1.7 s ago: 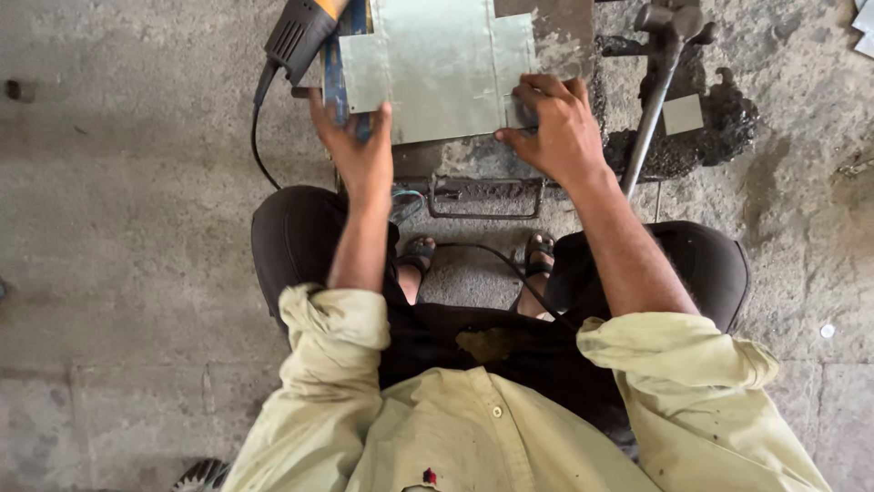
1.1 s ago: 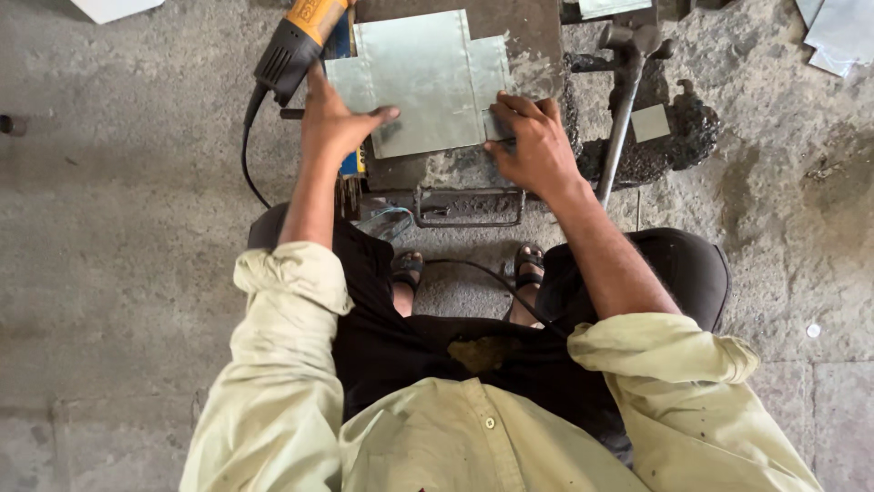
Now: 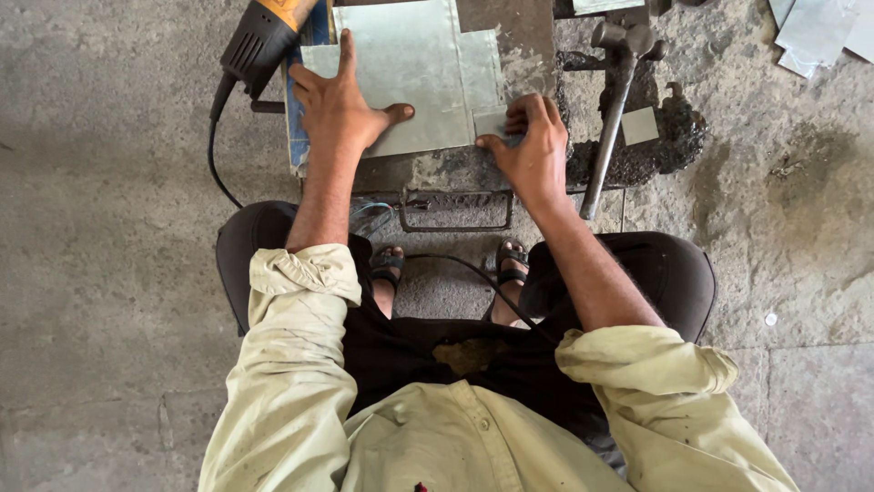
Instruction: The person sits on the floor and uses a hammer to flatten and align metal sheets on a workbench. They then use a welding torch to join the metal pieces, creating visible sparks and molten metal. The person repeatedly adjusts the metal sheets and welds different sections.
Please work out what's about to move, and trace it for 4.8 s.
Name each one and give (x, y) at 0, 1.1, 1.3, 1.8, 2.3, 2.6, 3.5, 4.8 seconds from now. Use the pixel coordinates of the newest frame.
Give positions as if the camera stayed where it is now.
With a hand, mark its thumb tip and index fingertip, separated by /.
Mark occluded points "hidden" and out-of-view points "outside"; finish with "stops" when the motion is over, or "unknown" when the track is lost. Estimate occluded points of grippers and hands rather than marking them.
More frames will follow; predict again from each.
right hand: (479, 142)/(512, 114) (486, 144)/(517, 119) (491, 146)/(525, 120) (492, 142)/(526, 116) (495, 146)/(529, 126) (494, 141)/(528, 119) stops

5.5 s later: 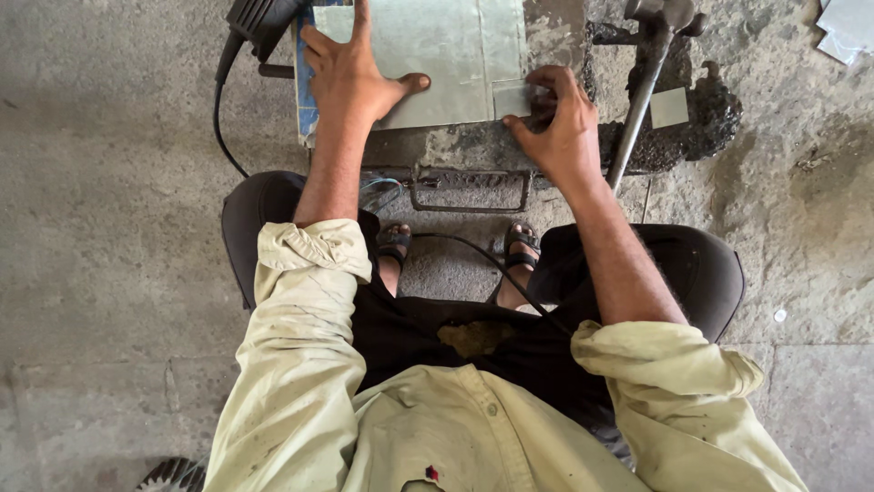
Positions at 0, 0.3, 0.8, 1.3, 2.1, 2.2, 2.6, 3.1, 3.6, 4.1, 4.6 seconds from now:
small square metal piece: (512, 102) (519, 117) (527, 101) (517, 98) (516, 97) (520, 101) (507, 104) (509, 111) (504, 122) (502, 138) (512, 122)
right hand: (507, 120)/(534, 80) (518, 133)/(537, 86) (524, 122)/(552, 92) (525, 113)/(526, 92) (532, 117)/(523, 99) (534, 120)/(526, 105) (529, 124)/(524, 103) (507, 135)/(520, 128) (497, 131)/(524, 99) (512, 160)/(522, 119) (509, 154)/(518, 98)

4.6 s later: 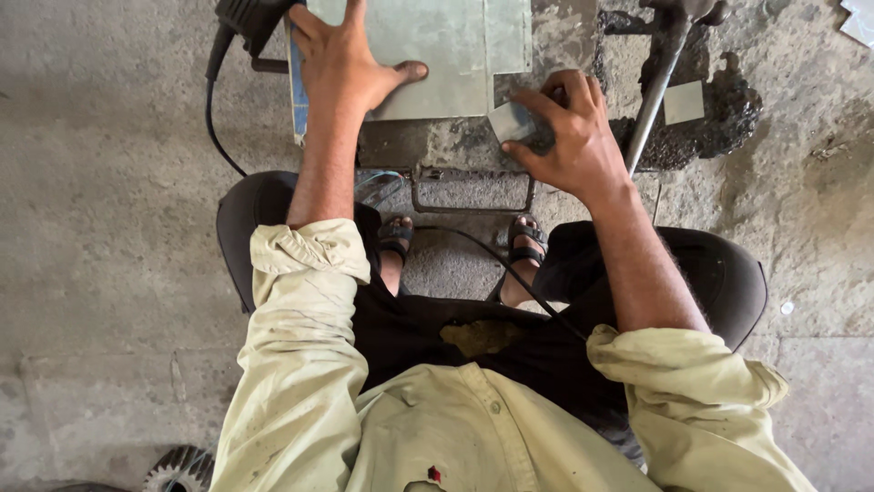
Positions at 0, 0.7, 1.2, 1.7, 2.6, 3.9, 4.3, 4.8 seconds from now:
small square metal piece: (511, 122) (514, 95) (512, 91) (512, 88) (511, 86) (520, 60) stops
black welding electrode holder with rod: hidden hidden hidden hidden hidden hidden (717, 337) outside
left hand: (418, 75)/outside (420, 79)/outside (418, 77)/outside (419, 75)/outside (420, 72)/outside (424, 53)/outside (422, 49)/outside (428, 41)/outside
right hand: (508, 154)/(517, 97) (507, 119)/(531, 108) (502, 112)/(533, 96) (501, 115)/(534, 90) (504, 109)/(533, 87) (694, 319)/(649, 311) (708, 334)/(727, 327) (815, 351)/outside

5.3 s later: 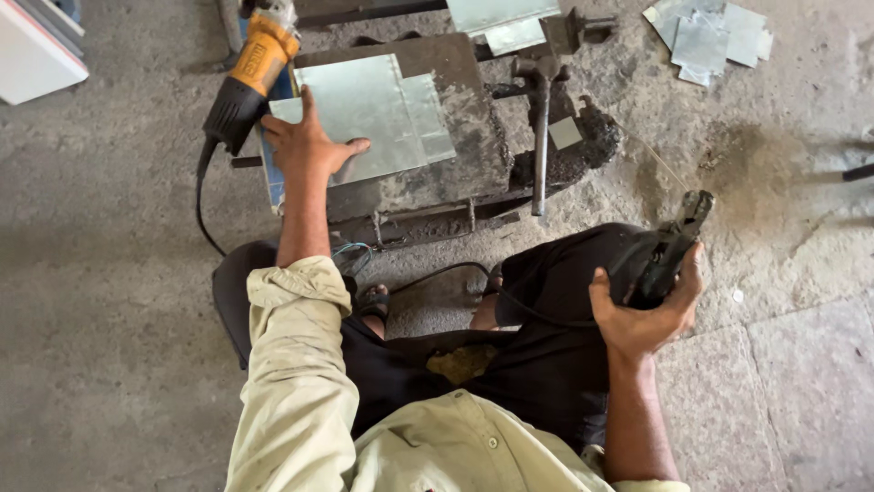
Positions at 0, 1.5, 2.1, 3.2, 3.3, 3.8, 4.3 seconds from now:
black welding electrode holder with rod: (666, 262) (659, 264) (661, 269) (670, 257) (673, 262) (669, 253) (705, 258)
left hand: (369, 149)/(303, 87) (364, 144)/(298, 81) (364, 142)/(299, 78) (365, 141)/(302, 76) (365, 143)/(302, 76) (362, 141)/(297, 76) (360, 141)/(289, 73)
right hand: (603, 272)/(695, 249) (603, 275)/(692, 258) (606, 279)/(691, 262) (613, 271)/(707, 246) (614, 268)/(709, 243) (614, 264)/(707, 240) (677, 264)/(745, 258)

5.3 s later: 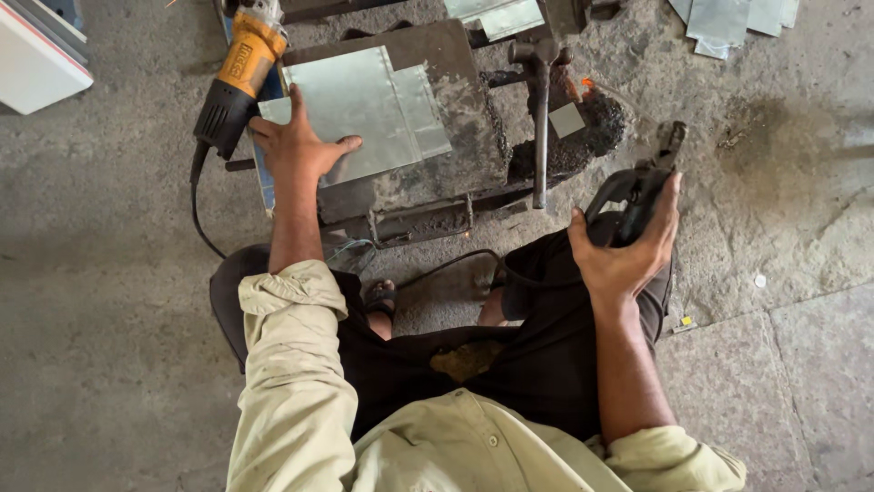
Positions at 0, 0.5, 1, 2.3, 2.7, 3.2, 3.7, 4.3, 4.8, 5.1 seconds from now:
black welding electrode holder with rod: (640, 200) (630, 199) (629, 200) (628, 228) (550, 275) (535, 268) (536, 268) (553, 268) (560, 290) (547, 304)
right hand: (582, 212)/(681, 181) (574, 214)/(667, 176) (573, 215)/(664, 179) (565, 247)/(667, 214) (516, 303)/(578, 252) (501, 292)/(559, 248) (503, 293)/(557, 254) (511, 296)/(581, 253) (518, 322)/(588, 277) (512, 329)/(573, 290)

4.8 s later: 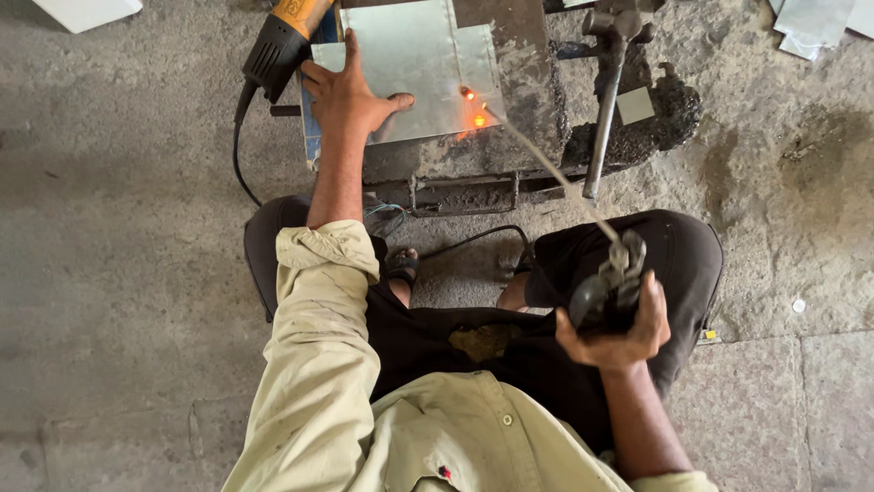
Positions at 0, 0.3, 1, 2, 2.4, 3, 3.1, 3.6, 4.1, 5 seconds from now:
black welding electrode holder with rod: (615, 287) (600, 299) (590, 295) (608, 289) (641, 260) (613, 258) (611, 258) (606, 259) stops
left hand: (410, 102)/(347, 30) (402, 93)/(349, 30) (398, 92)/(350, 34) (382, 74)/(353, 18) (396, 90)/(348, 32) stops
right hand: (562, 312)/(651, 279) (556, 318)/(635, 290) (549, 315)/(624, 286) (557, 307)/(642, 284) (574, 282)/(681, 255) (561, 279)/(648, 247) (560, 279)/(646, 245) (556, 278)/(641, 241) stops

